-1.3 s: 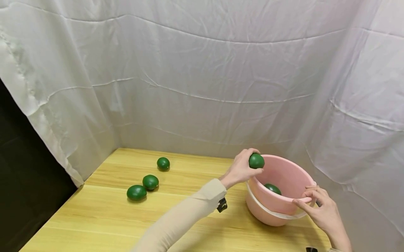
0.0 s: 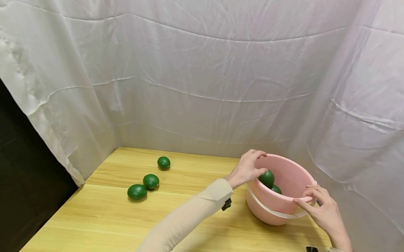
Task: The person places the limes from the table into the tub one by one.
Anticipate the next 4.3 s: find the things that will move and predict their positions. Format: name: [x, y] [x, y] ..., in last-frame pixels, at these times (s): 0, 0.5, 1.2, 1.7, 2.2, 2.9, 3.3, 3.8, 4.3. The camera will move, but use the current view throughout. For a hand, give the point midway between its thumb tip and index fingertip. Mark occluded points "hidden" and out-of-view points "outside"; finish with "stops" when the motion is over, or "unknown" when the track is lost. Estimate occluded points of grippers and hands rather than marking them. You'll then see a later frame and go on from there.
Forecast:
green lime: [164, 163] [164, 163] [164, 163] [164, 163] [164, 163] [164, 163] [164, 160] [170, 165] [173, 164]
left hand: [268, 162] [264, 161] [244, 154] [220, 155] [198, 158] [178, 159] [172, 159] [178, 166] [180, 165]

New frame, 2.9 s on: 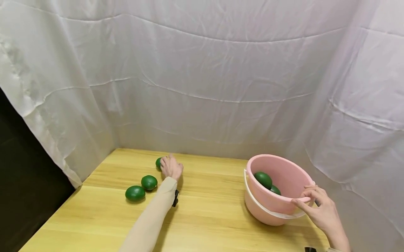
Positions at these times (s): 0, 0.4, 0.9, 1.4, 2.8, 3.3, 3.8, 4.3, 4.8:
green lime: [160, 164] [162, 161] [168, 166] [171, 165] [190, 159] [202, 158] [222, 154] [240, 159] [253, 163]
left hand: [177, 160] [170, 160] [177, 166] [178, 166] [195, 158] [207, 158] [230, 155] [248, 159] [261, 163]

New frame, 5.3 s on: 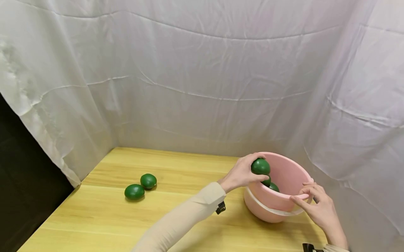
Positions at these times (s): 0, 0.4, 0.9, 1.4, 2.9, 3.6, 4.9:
green lime: [261, 167] [264, 171] [270, 174] [275, 175] hidden hidden hidden
left hand: [269, 169] [271, 171] [278, 175] [283, 176] [261, 165] [231, 159] [169, 168]

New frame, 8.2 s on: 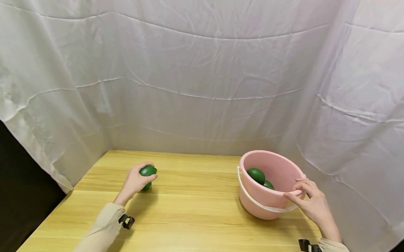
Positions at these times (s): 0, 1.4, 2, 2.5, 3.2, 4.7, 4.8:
green lime: [148, 172] [197, 161] [221, 160] [242, 162] [259, 168] hidden hidden
left hand: [157, 169] [205, 160] [227, 158] [251, 161] [267, 169] stops

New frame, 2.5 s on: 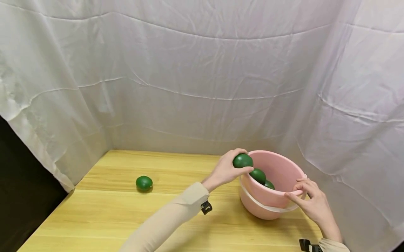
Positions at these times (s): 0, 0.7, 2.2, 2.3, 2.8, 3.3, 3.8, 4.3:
green lime: [243, 162] [260, 168] hidden hidden hidden hidden hidden hidden
left hand: [252, 161] [268, 169] [272, 170] [271, 170] [261, 169] [243, 169] [221, 167] [204, 175]

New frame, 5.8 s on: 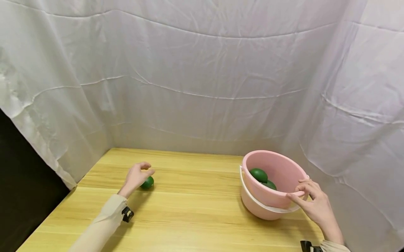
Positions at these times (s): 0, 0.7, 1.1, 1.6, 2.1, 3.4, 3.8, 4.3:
green lime: [146, 182] [146, 182] [149, 183] [149, 183] [156, 175] [208, 161] [222, 159] [240, 156]
left hand: [154, 168] [150, 178] [155, 182] [157, 185] [164, 176] [215, 161] [229, 159] [247, 155]

